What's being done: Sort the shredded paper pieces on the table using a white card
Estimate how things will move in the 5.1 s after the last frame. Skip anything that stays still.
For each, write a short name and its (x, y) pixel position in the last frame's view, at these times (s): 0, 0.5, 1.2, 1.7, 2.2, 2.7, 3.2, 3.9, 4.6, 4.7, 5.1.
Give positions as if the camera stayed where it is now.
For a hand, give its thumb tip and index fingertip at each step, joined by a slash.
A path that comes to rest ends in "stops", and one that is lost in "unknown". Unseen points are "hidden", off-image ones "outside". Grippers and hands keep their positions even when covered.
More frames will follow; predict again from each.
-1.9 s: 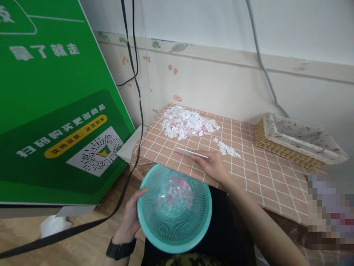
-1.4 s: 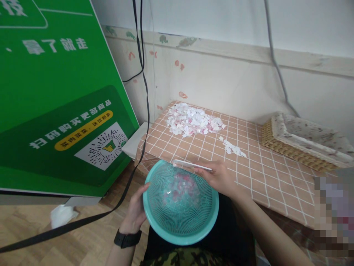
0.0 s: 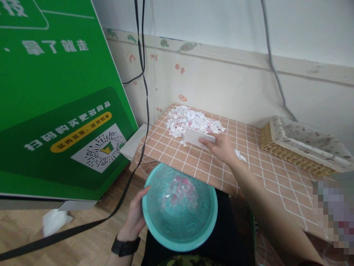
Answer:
white card: (199, 138) (200, 137) (199, 138) (196, 145) (191, 145) (193, 145) (189, 145) (188, 146) (195, 151) (197, 152) (195, 148)
right hand: (203, 138)/(202, 140) (202, 137)/(202, 140) (202, 139)/(203, 143) (200, 145)/(199, 146) (196, 147)/(197, 151) (196, 145)/(195, 147) (194, 144)/(196, 150) (191, 145)/(194, 153) (200, 152)/(199, 153) (200, 153)/(200, 154) (199, 149)/(198, 152)

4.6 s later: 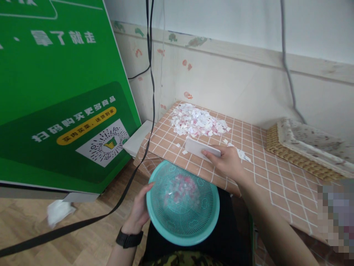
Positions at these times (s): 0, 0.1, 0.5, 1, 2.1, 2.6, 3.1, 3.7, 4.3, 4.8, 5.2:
white card: (202, 150) (203, 151) (201, 146) (190, 150) (216, 159) (210, 146) (198, 144) (187, 160) (210, 133) (208, 129) (213, 131)
teal plastic colander: (183, 202) (184, 203) (183, 202) (184, 202) (182, 202) (170, 196) (168, 191) (171, 188) (181, 198) (196, 208) (196, 210)
left hand: (154, 185)/(157, 185) (154, 185)/(157, 185) (154, 185)/(157, 185) (154, 185)/(157, 185) (156, 186)/(158, 184) (145, 182)/(147, 180) (141, 176)/(143, 175) (143, 172)/(146, 171) (154, 181)/(158, 182) (166, 188)/(171, 189) (168, 190)/(171, 192)
right hand: (206, 151)/(205, 152) (207, 151)/(206, 153) (205, 148)/(204, 150) (195, 154)/(188, 149) (225, 174)/(217, 161) (215, 150)/(213, 151) (203, 145)/(201, 149) (191, 163)/(184, 161) (213, 134)/(213, 134) (213, 129)/(215, 132) (218, 131)/(217, 132)

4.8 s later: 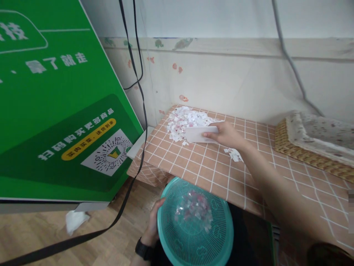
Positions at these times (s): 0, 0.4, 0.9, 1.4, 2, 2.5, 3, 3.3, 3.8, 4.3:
white card: (201, 134) (207, 135) (206, 147) (198, 160) (218, 139) (203, 141) (196, 154) (197, 153) (206, 156) (172, 161)
teal plastic colander: (195, 221) (196, 223) (187, 217) (180, 217) stops
left hand: (164, 199)/(169, 200) (165, 200)/(169, 203) (157, 197)/(161, 197) (148, 197)/(152, 196) (148, 196)/(151, 194) (148, 196)/(152, 194) (150, 197)/(151, 194) (149, 197)/(151, 195) (149, 196)/(152, 194) (149, 196)/(153, 194)
right hand: (206, 134)/(210, 136) (212, 135)/(212, 136) (211, 147)/(209, 137) (202, 161)/(197, 150) (222, 138)/(221, 130) (208, 141)/(204, 132) (210, 163)/(196, 155) (210, 162)/(198, 153) (219, 162)/(207, 155) (173, 174)/(169, 161)

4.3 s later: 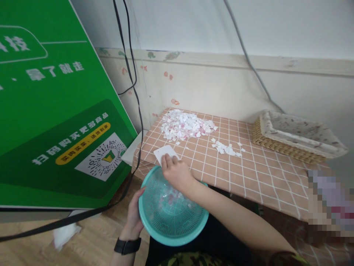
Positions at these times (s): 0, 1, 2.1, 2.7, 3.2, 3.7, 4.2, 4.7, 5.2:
white card: (166, 156) (207, 146) (229, 138) (227, 131) (223, 134) (220, 139) (220, 136) (215, 135) (218, 142)
right hand: (168, 166)/(164, 156) (212, 157)/(209, 147) (233, 144)/(228, 140) (230, 131)/(229, 131) (228, 132)/(227, 134) (224, 137)/(222, 137) (223, 135)/(221, 134) (220, 134)/(218, 134) (220, 141)/(219, 141)

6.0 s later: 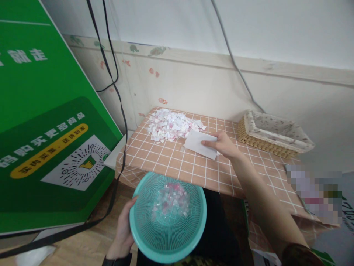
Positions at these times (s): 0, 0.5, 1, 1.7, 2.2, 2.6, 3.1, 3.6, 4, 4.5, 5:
white card: (201, 144) (200, 146) (192, 159) (192, 162) (175, 158) (188, 147) (178, 156) (200, 145) (223, 141) (205, 138) (206, 138)
right hand: (204, 143)/(203, 142) (202, 145)/(203, 147) (196, 162)/(192, 163) (197, 166)/(191, 162) (184, 168)/(176, 156) (193, 159)/(187, 147) (188, 168)/(179, 155) (206, 156)/(201, 143) (226, 142)/(223, 138) (207, 137)/(205, 135) (208, 136)/(205, 136)

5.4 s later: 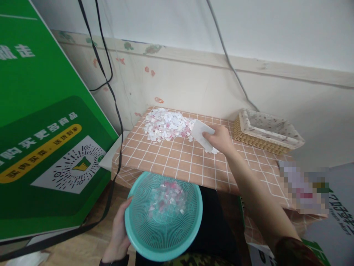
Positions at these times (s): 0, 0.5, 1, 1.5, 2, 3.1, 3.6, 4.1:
white card: (202, 135) (203, 137) (201, 137) (199, 135) (196, 140) (204, 139) stops
right hand: (207, 133)/(203, 132) (206, 135)/(203, 134) (204, 137)/(201, 137) (203, 133)/(200, 133) (200, 137)/(198, 139) (207, 138)/(206, 140) (207, 139)/(203, 137) (207, 140)/(201, 138)

